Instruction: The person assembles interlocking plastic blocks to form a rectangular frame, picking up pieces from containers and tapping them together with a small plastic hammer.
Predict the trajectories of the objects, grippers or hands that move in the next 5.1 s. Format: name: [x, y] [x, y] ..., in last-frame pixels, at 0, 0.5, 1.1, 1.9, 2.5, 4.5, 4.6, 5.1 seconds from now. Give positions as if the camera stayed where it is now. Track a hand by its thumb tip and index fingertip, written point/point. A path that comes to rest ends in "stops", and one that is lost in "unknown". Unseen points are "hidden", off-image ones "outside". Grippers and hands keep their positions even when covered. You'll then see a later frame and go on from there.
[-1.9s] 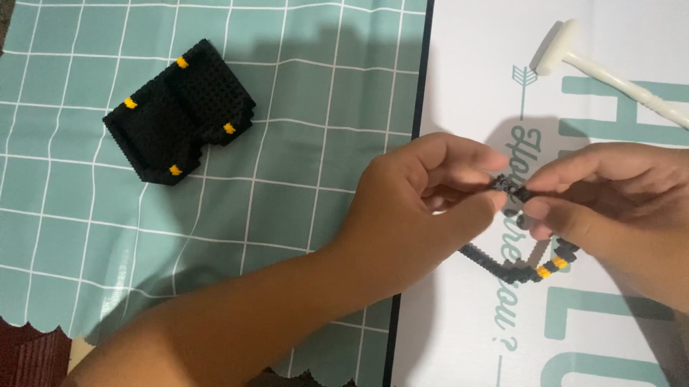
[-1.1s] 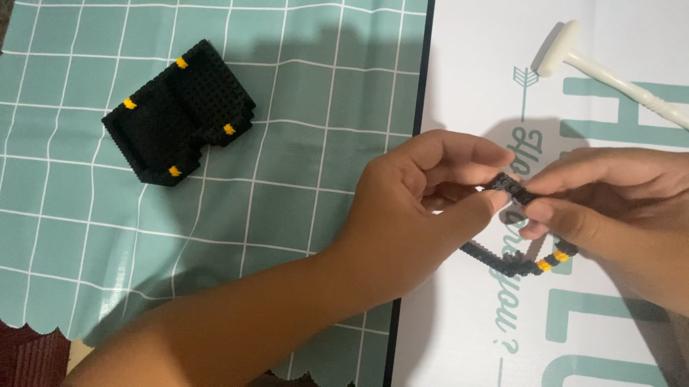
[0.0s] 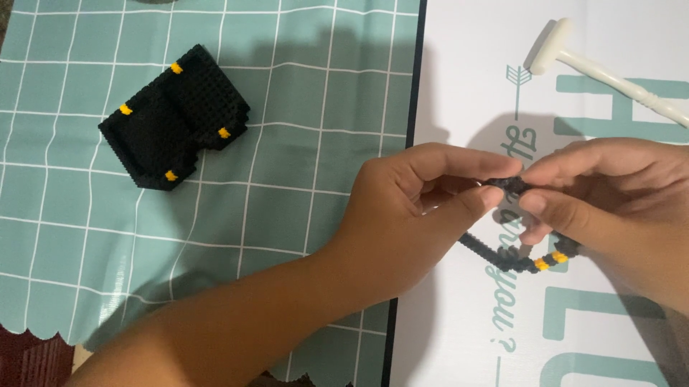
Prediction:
black and yellow block frame: [512, 224] [516, 227] [521, 233] [518, 233] [513, 234] [450, 193] stops
small white plastic hammer: [603, 74] [603, 74] [603, 74] [603, 74] [603, 74] [600, 81] [585, 91] [606, 85]
left hand: [495, 196]/[509, 165] [518, 219]/[523, 182] [523, 227]/[532, 191] [523, 227]/[529, 198] [516, 220]/[528, 197] [460, 252]/[483, 112] [460, 251]/[482, 106] [456, 255]/[476, 95]
right hand: [525, 206]/[524, 184] [534, 220]/[533, 195] [545, 229]/[549, 210] [540, 236]/[544, 216] [533, 234]/[535, 215] [665, 112]/[681, 112] [645, 137]/[654, 109] [636, 119]/[632, 119]

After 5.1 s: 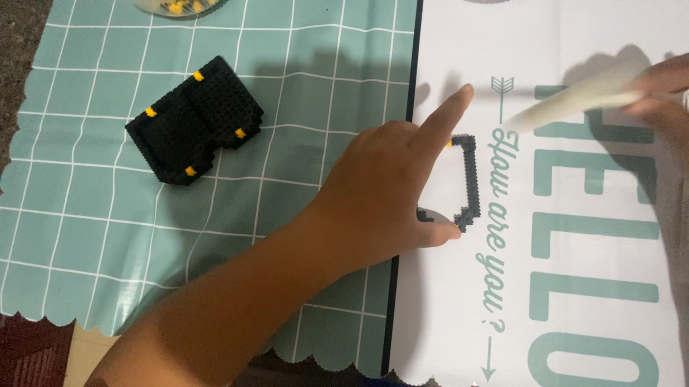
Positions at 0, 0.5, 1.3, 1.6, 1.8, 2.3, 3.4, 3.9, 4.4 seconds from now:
black and yellow block frame: [441, 184] [441, 184] [441, 182] [442, 183] [441, 182] [444, 185] [446, 185] [446, 183] [465, 179]
small white plastic hammer: [587, 100] [552, 124] [555, 108] [559, 107] [618, 69] [591, 81] [535, 105] [546, 95] [556, 86]
left hand: [452, 238]/[466, 99] [451, 235]/[462, 99] [452, 235]/[461, 100] [453, 234]/[462, 100] [457, 244]/[465, 100] [457, 248]/[452, 100] [455, 248]/[444, 96] [459, 248]/[427, 80] [458, 238]/[488, 95]
right hand: [616, 131]/[611, 131] [607, 108]/[606, 105] [609, 93]/[602, 97] [618, 94]/[622, 88] [625, 89]/[624, 90] [612, 91]/[611, 88] [590, 93]/[591, 94] [578, 99]/[580, 93] [623, 95]/[622, 96]

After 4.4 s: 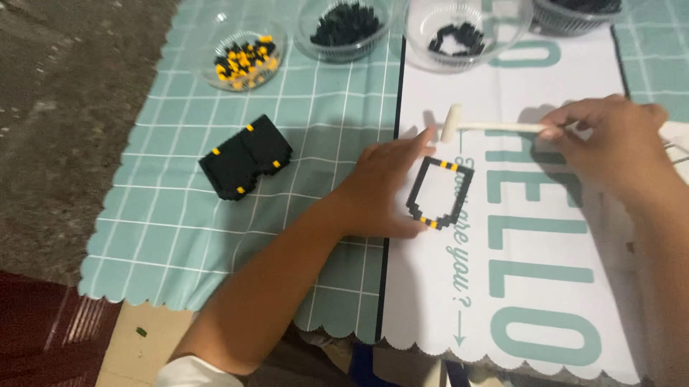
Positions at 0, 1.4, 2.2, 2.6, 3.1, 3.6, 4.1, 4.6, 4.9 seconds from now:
small white plastic hammer: [495, 127] [463, 174] [476, 185] [491, 194] [515, 157] [513, 155] [531, 159] [539, 151] [546, 139]
black block panel with yellow marks: [227, 171] [215, 171] [217, 170] [213, 171] [208, 173] [214, 174] stops
left hand: [424, 228]/[434, 132] [273, 244]/[232, 188] [271, 251]/[228, 190] unknown
right hand: [542, 131]/[544, 132] [504, 164]/[499, 168] [510, 169]/[502, 172] [532, 171]/[522, 169] [563, 147]/[551, 147] [560, 145]/[557, 144] [582, 148]/[584, 145] [591, 140]/[585, 144] [595, 136]/[587, 137]

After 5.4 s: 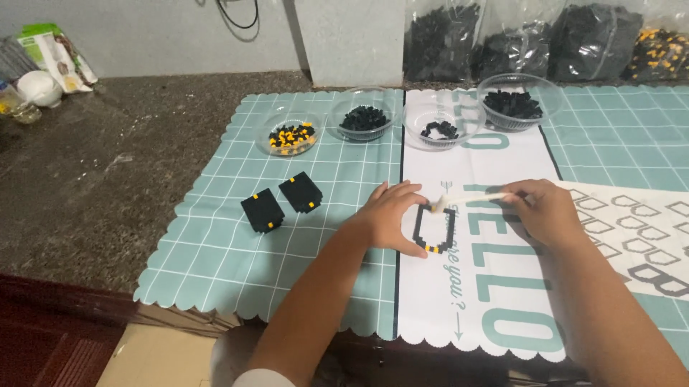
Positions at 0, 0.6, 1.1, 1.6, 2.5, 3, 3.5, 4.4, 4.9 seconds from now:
small white plastic hammer: [469, 199] [465, 203] [468, 192] [463, 195] [464, 194] [464, 194] [464, 194] [473, 178] [449, 197]
left hand: [423, 258]/[427, 202] [418, 248]/[417, 203] [418, 247]/[417, 204] [418, 240]/[417, 189] [414, 175]/[410, 126] unknown

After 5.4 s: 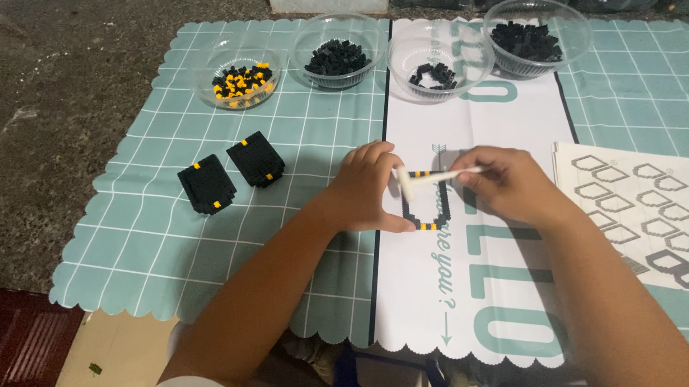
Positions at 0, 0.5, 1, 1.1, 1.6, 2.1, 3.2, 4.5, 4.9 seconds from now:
black and yellow block frame: [425, 201] [426, 199] [425, 199] [431, 199] [430, 197] [422, 193] [423, 192] [416, 190] [415, 190]
small white plastic hammer: [434, 177] [456, 195] [473, 155] [460, 174] [467, 157] [483, 145] [458, 198] [447, 151] [465, 153]
left hand: [410, 229]/[398, 170] [410, 248]/[416, 157] [414, 231]/[417, 154] [413, 233]/[417, 155] [417, 230]/[412, 170] [413, 226]/[402, 167] [406, 212]/[406, 167] [417, 219]/[398, 151] [412, 219]/[395, 162]
right hand: [460, 180]/[452, 177] [474, 194]/[463, 193] [497, 160]/[493, 161] [489, 169]/[485, 170] [491, 159]/[488, 162] [510, 131]/[533, 174] [474, 171]/[490, 193] [473, 139]/[474, 153] [493, 130]/[503, 153]

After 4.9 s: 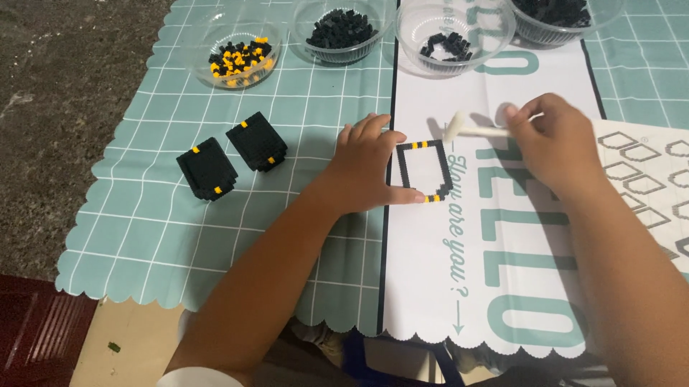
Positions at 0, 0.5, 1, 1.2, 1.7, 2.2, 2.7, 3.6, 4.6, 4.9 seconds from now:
black and yellow block frame: [424, 171] [441, 151] [452, 156] [449, 159] [452, 157] [453, 178] [461, 150] [455, 145] [470, 143] [464, 167]
small white plastic hammer: [479, 130] [500, 111] [487, 107] stops
left hand: [420, 202]/[403, 141] [426, 169]/[427, 128] [435, 159]/[415, 162] [434, 157]/[444, 142] [434, 153]/[442, 148] [431, 153]/[436, 158] [434, 150]/[429, 155] [430, 145]/[421, 155] [421, 150]/[428, 152] [434, 164]/[443, 151]
right hand: [511, 104]/[522, 129] [518, 116]/[525, 112] [467, 146]/[469, 159] [461, 152]/[459, 159] [467, 149]/[470, 161] [461, 163]/[444, 159] [469, 149]/[467, 155] [481, 143]/[482, 153] [503, 122]/[495, 133] [488, 136]/[483, 150]

